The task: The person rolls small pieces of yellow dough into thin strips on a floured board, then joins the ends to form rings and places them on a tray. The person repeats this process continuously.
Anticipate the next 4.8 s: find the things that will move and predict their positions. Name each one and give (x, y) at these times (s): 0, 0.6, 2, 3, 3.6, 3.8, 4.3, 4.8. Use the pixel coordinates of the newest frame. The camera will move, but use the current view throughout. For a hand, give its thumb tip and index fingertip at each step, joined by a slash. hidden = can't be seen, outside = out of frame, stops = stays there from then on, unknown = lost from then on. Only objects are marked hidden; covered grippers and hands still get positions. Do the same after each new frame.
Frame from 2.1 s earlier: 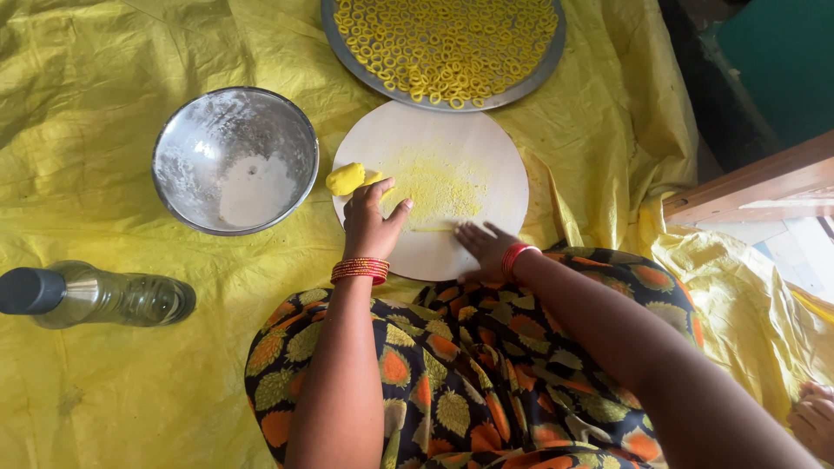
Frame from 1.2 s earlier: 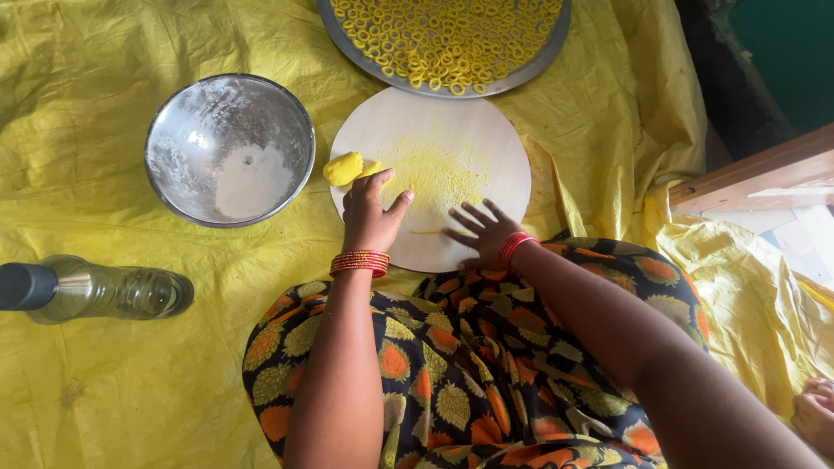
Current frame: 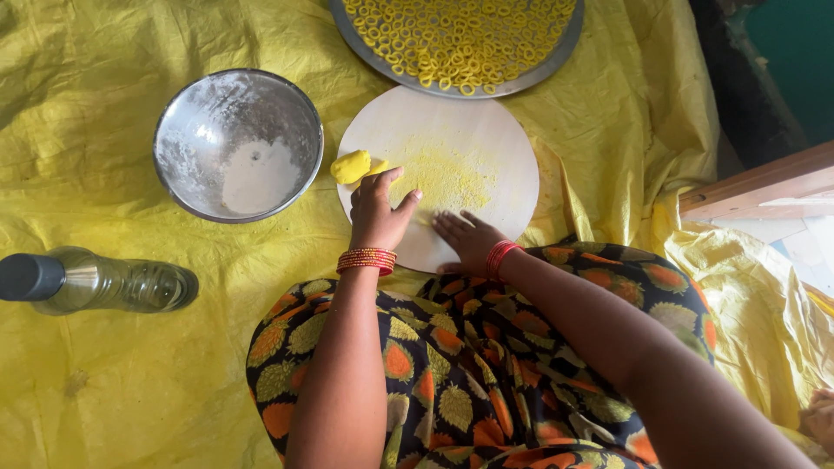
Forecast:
thin yellow dough strip: (425, 223) hidden (445, 221) (440, 227) (440, 227) (440, 227) (437, 210) (436, 233)
left hand: (419, 194)/(399, 171) (420, 193)/(400, 170) (416, 195)/(398, 173) (417, 196)/(398, 172) (414, 194)/(395, 172) (414, 194)/(395, 173) (411, 195)/(393, 174) (402, 201)/(379, 180)
right hand: (437, 274)/(432, 223) (427, 273)/(420, 224) (476, 213)/(484, 218) (443, 297)/(438, 247) (421, 275)/(418, 225) (425, 304)/(415, 253) (445, 248)/(453, 201) (466, 306)/(452, 268)

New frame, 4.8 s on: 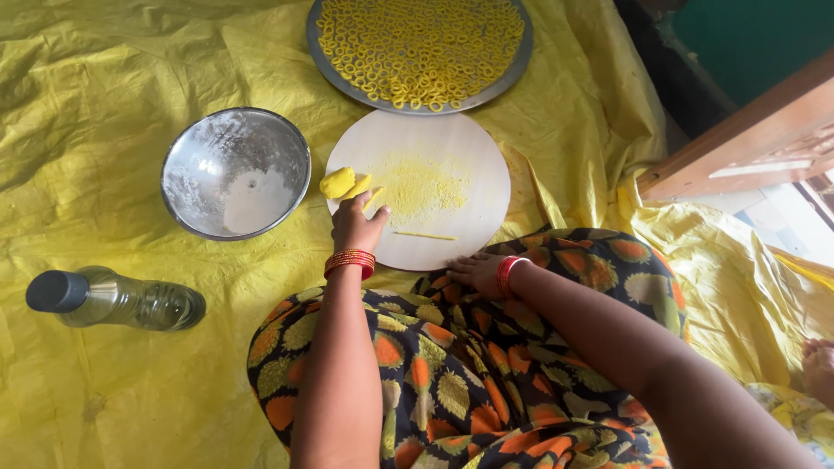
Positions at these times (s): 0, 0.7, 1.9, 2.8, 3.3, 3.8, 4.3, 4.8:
thin yellow dough strip: (424, 236) (426, 237) (423, 257) (429, 217) (427, 216) (433, 216) (433, 217) (424, 220)
left hand: (388, 210)/(367, 194) (437, 260)/(410, 225) (406, 256)/(410, 258) (419, 232)/(421, 233) (420, 227)/(424, 226) (429, 227)/(428, 222) (428, 227)/(429, 222) (414, 224)/(418, 222)
right hand: (461, 303)/(446, 270) (450, 253)/(445, 226) (436, 240)/(432, 230) (435, 224)/(428, 215) (437, 215)/(431, 206) (439, 210)/(434, 198) (437, 211)/(434, 199) (431, 217)/(427, 203)

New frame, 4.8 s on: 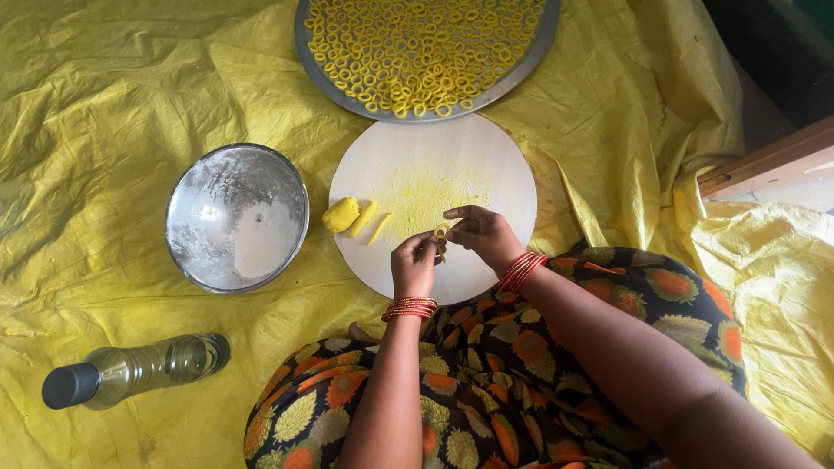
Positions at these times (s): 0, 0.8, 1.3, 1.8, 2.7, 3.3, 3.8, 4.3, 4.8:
thin yellow dough strip: (440, 244) (441, 241) (445, 243) (439, 243) (435, 245) (421, 258) (421, 242) stops
left hand: (435, 238)/(440, 235) (437, 243)/(445, 245) (438, 243)/(442, 249) (430, 234)/(435, 243) (437, 234)/(438, 240) (424, 243)/(423, 240) stops
right hand: (450, 236)/(447, 216) (442, 250)/(438, 231) (445, 251)/(442, 233) (448, 242)/(444, 232) (447, 240)/(443, 230) (459, 228)/(445, 221) (450, 231)/(443, 229) (452, 241)/(443, 229) (451, 237)/(440, 215)

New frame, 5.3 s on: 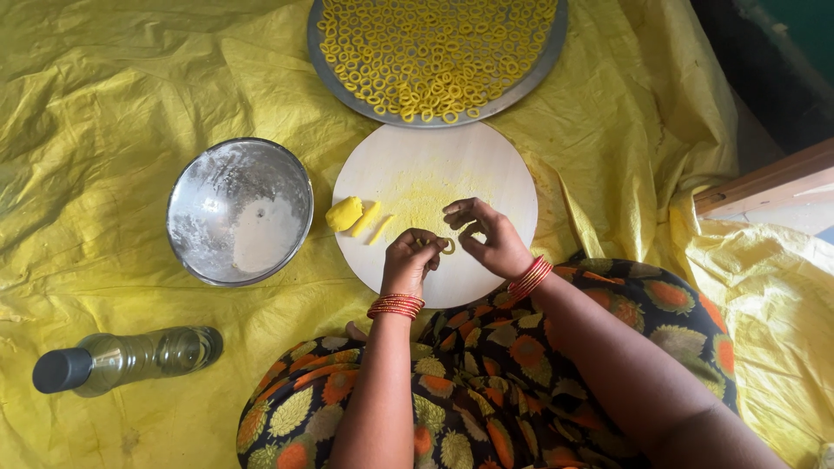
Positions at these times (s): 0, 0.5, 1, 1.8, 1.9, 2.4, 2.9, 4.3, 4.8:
thin yellow dough strip: (420, 242) (420, 239) (427, 236) (438, 231) (443, 228) (446, 230) (446, 226) (457, 232) (453, 239)
left hand: (442, 242)/(435, 241) (441, 237)/(438, 237) (442, 232)/(442, 233) (391, 211)/(432, 196) (390, 210)/(434, 193) (390, 210)/(435, 190) (406, 212)/(434, 189) (457, 229)/(457, 202) (454, 229)/(460, 202)
right hand: (457, 239)/(448, 211) (454, 245)/(446, 220) (460, 244)/(453, 226) (526, 150)/(519, 134) (509, 183)/(503, 174) (456, 233)/(450, 222) (458, 228)/(455, 216) (469, 229)/(452, 208) (471, 236)/(454, 218)

